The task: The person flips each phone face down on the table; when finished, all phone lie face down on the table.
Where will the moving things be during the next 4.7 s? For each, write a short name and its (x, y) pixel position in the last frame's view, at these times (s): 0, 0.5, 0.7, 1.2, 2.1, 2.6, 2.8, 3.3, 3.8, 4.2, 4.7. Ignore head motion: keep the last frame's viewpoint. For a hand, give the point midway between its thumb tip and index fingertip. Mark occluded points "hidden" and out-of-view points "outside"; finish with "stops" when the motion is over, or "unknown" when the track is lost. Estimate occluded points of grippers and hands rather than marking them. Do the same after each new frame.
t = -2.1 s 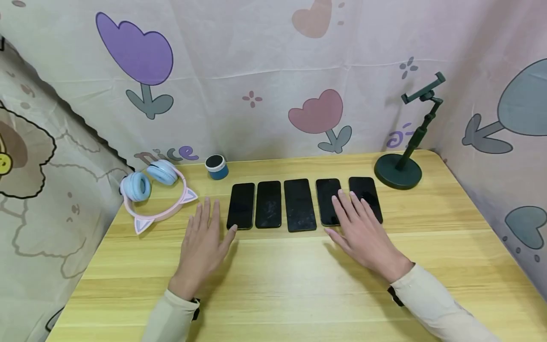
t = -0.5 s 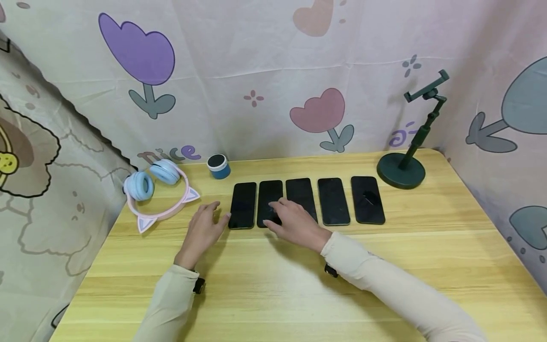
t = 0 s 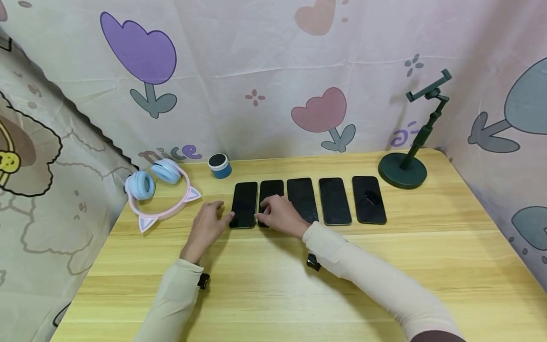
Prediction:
light blue phone: (244, 205) (244, 206) (245, 205) (242, 205) (238, 205) (236, 205) (234, 206) stops
right hand: (251, 212) (249, 206) (247, 207) (244, 211) (240, 216) (236, 213) (235, 210) (235, 213) (230, 210) (225, 207) (223, 204)

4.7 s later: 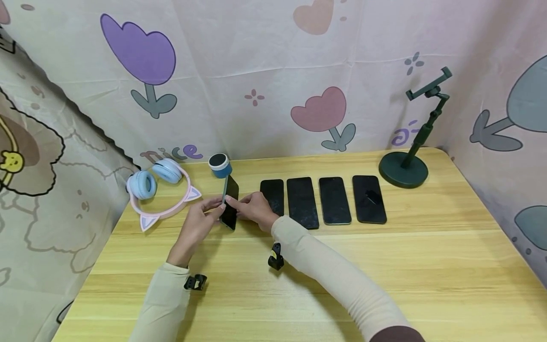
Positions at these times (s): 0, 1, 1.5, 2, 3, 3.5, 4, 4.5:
left hand: (217, 202) (223, 204) (226, 208) (223, 213) (224, 212) (237, 207) (244, 206) (248, 215)
right hand: (222, 203) (221, 203) (224, 207) (228, 211) (234, 212) (253, 206) (268, 200) (263, 201)

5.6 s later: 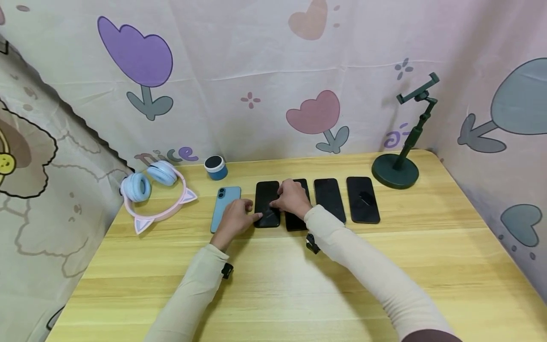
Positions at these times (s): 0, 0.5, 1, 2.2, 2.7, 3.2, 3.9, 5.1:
black phone: (268, 204) (266, 205) (262, 205) (261, 205) (257, 206) (255, 206) (256, 205) (259, 205)
left hand: (251, 211) (252, 211) (250, 212) (245, 207) (240, 205) (239, 205) (245, 202) (254, 202)
right hand: (268, 201) (268, 205) (265, 208) (260, 207) (257, 207) (252, 207) (250, 199) (250, 197)

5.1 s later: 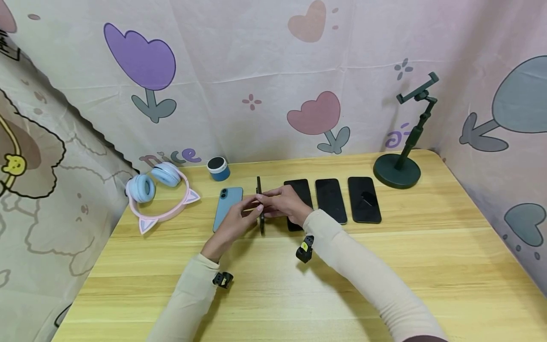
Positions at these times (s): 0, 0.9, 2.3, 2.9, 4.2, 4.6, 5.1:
left hand: (256, 201) (257, 208) (255, 207) (270, 204) (286, 216) (284, 213) (282, 213)
right hand: (252, 197) (257, 201) (263, 200) (285, 195) (301, 209) stops

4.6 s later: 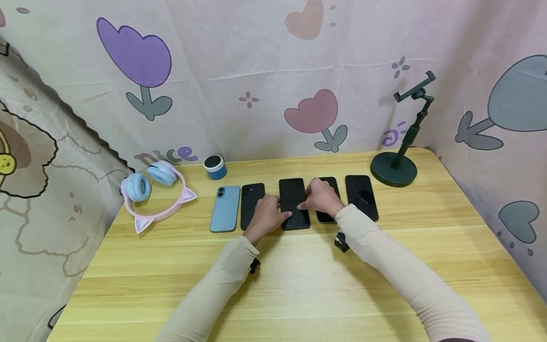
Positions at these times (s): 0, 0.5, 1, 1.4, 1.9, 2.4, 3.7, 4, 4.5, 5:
large black phone: (294, 203) (292, 202) (288, 202) (285, 202) stops
left hand: (282, 212) (280, 212) (275, 202) (272, 201) (271, 200) (272, 198) (280, 199) (283, 202) (284, 209) (284, 215)
right hand: (297, 208) (295, 207) (290, 206) (284, 201) (282, 199) (279, 199) (275, 196) (276, 196) (281, 195) (284, 196)

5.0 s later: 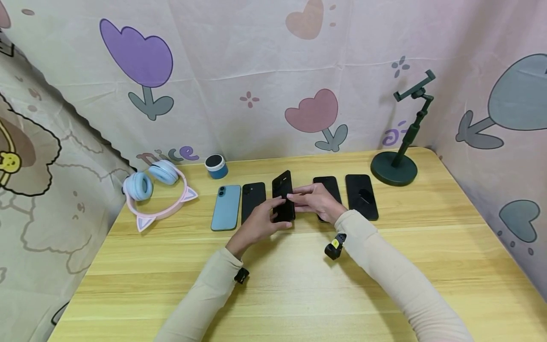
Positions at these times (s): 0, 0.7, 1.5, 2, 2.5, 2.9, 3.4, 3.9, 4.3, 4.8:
phone with light-colored rim: (328, 199) (328, 199) (328, 199) (328, 199) (328, 199) (329, 199) (327, 199) (324, 198) (321, 198) (315, 198)
left hand: (284, 213) (285, 214) (290, 202) (306, 202) (309, 208) (313, 208) (314, 208) (313, 205) (309, 202) (303, 199)
right hand: (284, 195) (287, 199) (309, 191) (328, 190) (334, 194) (332, 196) (329, 196) (327, 195) (323, 194) (316, 195)

